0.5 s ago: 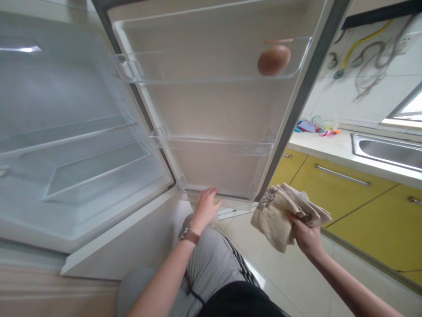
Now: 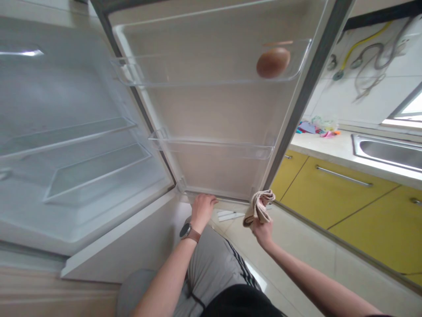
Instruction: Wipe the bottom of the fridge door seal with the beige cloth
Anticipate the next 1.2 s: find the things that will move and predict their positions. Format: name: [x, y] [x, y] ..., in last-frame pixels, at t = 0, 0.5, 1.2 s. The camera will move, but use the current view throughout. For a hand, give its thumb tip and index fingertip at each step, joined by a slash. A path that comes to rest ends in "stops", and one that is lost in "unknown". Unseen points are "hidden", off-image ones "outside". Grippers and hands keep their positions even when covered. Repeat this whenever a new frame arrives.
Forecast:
beige cloth: [260, 207] [265, 227] [259, 236]
right hand: [255, 214]/[254, 203] [267, 219]/[266, 217] [259, 224]/[257, 224]

